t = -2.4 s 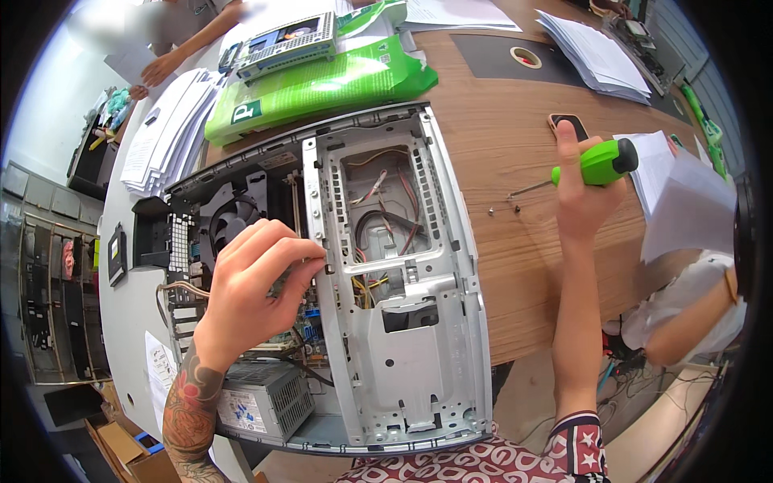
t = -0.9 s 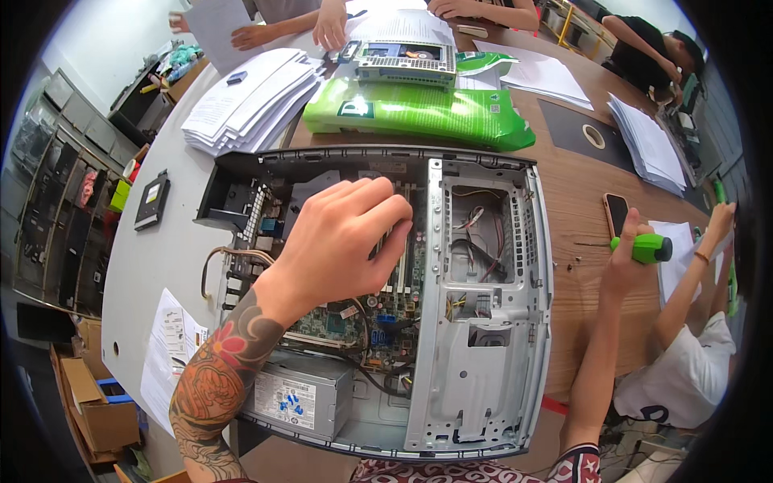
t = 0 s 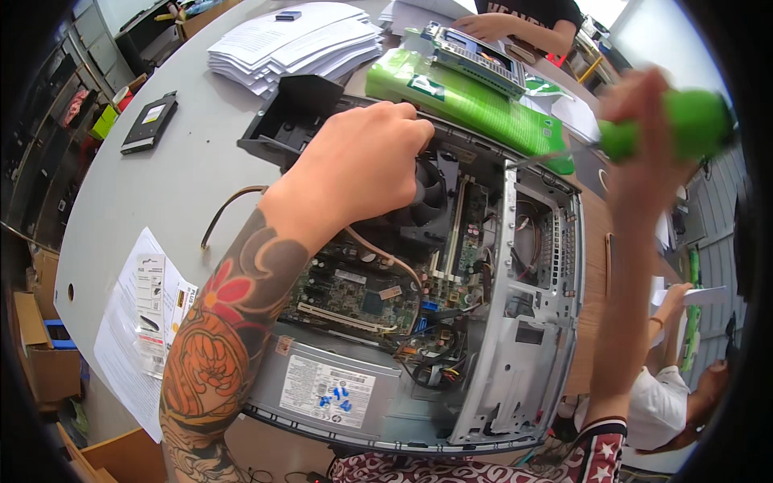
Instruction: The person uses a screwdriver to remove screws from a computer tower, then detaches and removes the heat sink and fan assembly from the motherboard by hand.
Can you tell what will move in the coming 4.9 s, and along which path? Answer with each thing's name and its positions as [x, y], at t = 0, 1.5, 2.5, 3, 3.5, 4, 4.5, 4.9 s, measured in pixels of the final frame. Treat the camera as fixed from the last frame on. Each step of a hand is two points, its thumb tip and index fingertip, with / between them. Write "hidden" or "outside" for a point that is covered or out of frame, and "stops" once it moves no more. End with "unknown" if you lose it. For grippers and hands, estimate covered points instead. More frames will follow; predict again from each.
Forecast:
green-handled screwdriver: [628, 138] [481, 133] [528, 152] [508, 139] [506, 138] [511, 127] [508, 131] [527, 136]
left hand: [404, 149]/[411, 147] [403, 131]/[419, 116] [390, 154]/[386, 143] [386, 142]/[391, 134] [378, 145]/[382, 143] [378, 146]/[390, 135] [379, 151]/[384, 133] [375, 151]/[380, 133]
right hand: [643, 79]/[631, 111] [403, 155]/[436, 143] [437, 123]/[478, 157] [428, 122]/[454, 143] [423, 135]/[453, 146] [416, 131]/[457, 143] [412, 131]/[453, 144] [431, 118]/[472, 140]

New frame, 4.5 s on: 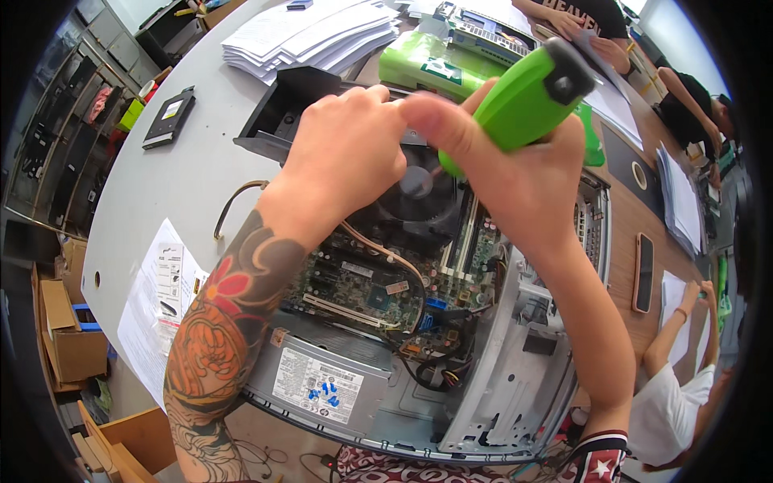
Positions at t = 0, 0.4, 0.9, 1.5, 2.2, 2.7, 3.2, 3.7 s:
green-handled screwdriver: [512, 117] [535, 123] [525, 126] [568, 104] [585, 102] [562, 92] [580, 110] [549, 124]
left hand: [387, 140]/[392, 121] [383, 140]/[388, 121] [391, 136]/[398, 131] [386, 136]/[390, 134] [401, 206]/[431, 213] [435, 293]/[447, 275] [442, 286]/[442, 282] [442, 282]/[445, 278]
right hand: [396, 122]/[451, 133] [418, 106]/[473, 129] [397, 130]/[468, 136] [473, 63]/[504, 120] [523, 40]/[548, 105] [533, 40]/[543, 83] [517, 38]/[545, 106] [539, 35]/[557, 96]

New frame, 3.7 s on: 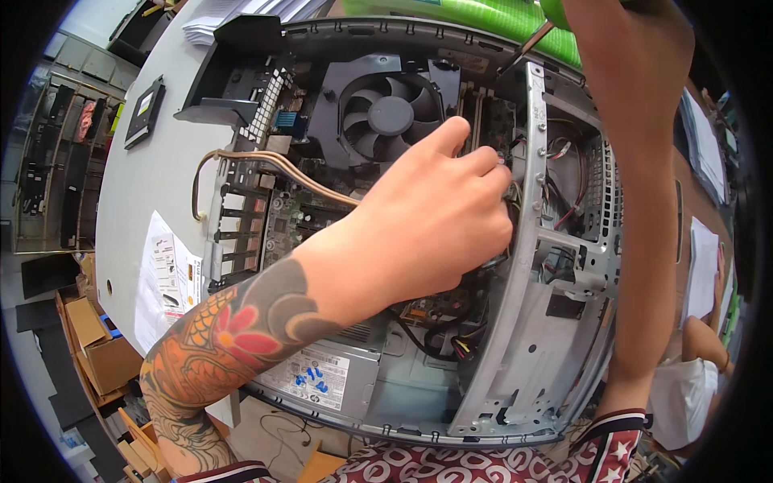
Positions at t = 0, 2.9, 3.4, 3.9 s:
green-handled screwdriver: [551, 17] hidden hidden [541, 43]
left hand: [446, 233]/[448, 229] [444, 254]/[462, 255] [461, 253]/[489, 253] [428, 215]/[438, 219]

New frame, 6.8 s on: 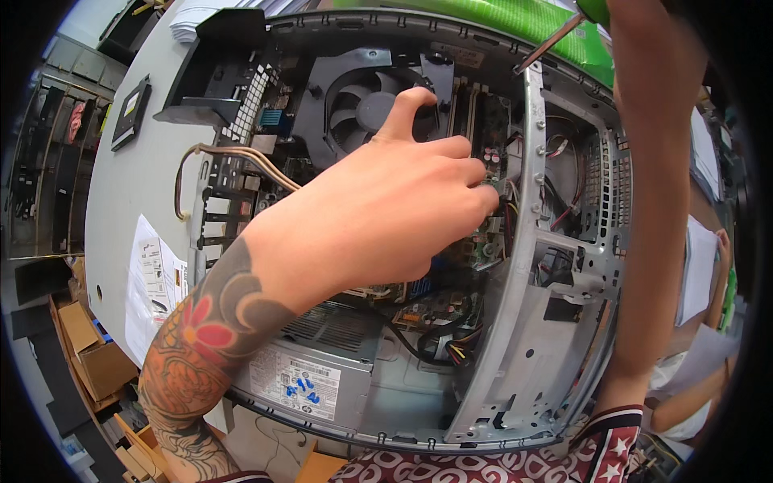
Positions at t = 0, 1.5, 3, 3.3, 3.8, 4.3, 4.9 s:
green-handled screwdriver: [580, 17] [587, 15] [578, 20] outside outside outside outside
left hand: [427, 218]/[440, 223] [417, 224]/[428, 216] [452, 218]/[452, 216] [422, 220]/[449, 204] [417, 218]/[448, 202] [424, 246]/[455, 214] [421, 258]/[444, 237]

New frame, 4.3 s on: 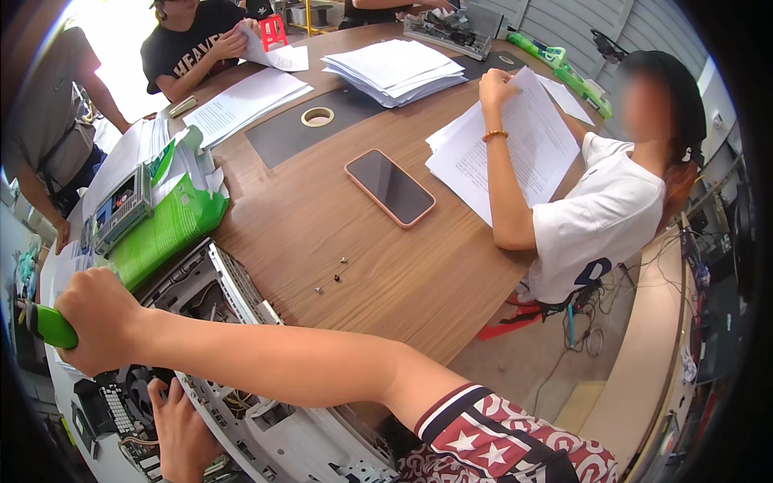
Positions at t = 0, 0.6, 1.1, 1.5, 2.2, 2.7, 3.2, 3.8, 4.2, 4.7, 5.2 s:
green-handled screwdriver: [54, 327] [67, 338] [79, 331] [82, 336] [89, 328] [84, 325] [83, 323] [87, 327] [84, 320] [84, 305] [76, 305]
left hand: [228, 421]/[223, 393] [232, 428]/[230, 410] [216, 418]/[213, 408] [226, 419]/[223, 408] [229, 416]/[225, 412] [227, 416]/[223, 406] [225, 419]/[217, 411] [227, 425]/[218, 412] [221, 419]/[213, 407] [229, 419]/[227, 403] [222, 417]/[220, 406]
right hand: [71, 338]/[85, 335] [71, 356]/[88, 345] [72, 352]/[96, 335] [73, 353]/[98, 340] [82, 345]/[101, 330] [81, 345]/[94, 328] [81, 348]/[93, 331] [80, 340]/[97, 326] [84, 340]/[94, 327] [84, 323]/[99, 309] [64, 335]/[88, 314]

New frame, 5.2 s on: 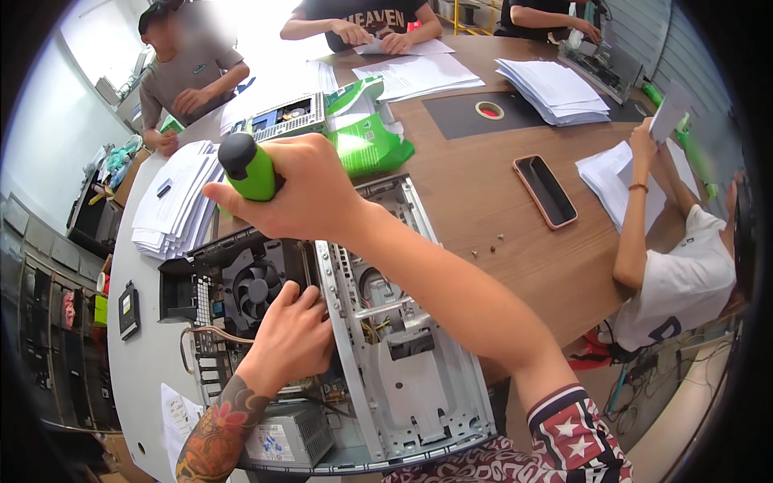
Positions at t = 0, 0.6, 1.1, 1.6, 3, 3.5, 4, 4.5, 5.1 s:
green-handled screwdriver: [251, 173] [579, 250] [543, 261] [526, 260] [514, 269] [514, 269] [514, 269] hidden hidden
left hand: [323, 343]/[326, 332] [326, 339]/[323, 335] [320, 337]/[322, 330] [321, 342]/[321, 334] [304, 353]/[307, 338] [308, 349]/[314, 326] [317, 347]/[325, 333] [320, 346]/[321, 337] [328, 340]/[325, 335]
right hand: [211, 197]/[252, 190] [593, 163]/[572, 225] [512, 250]/[538, 265] [504, 251]/[526, 244] [639, 141]/[640, 160] [631, 126]/[636, 136] [521, 236]/[533, 238] [468, 202]/[481, 216] [481, 206]/[492, 222]

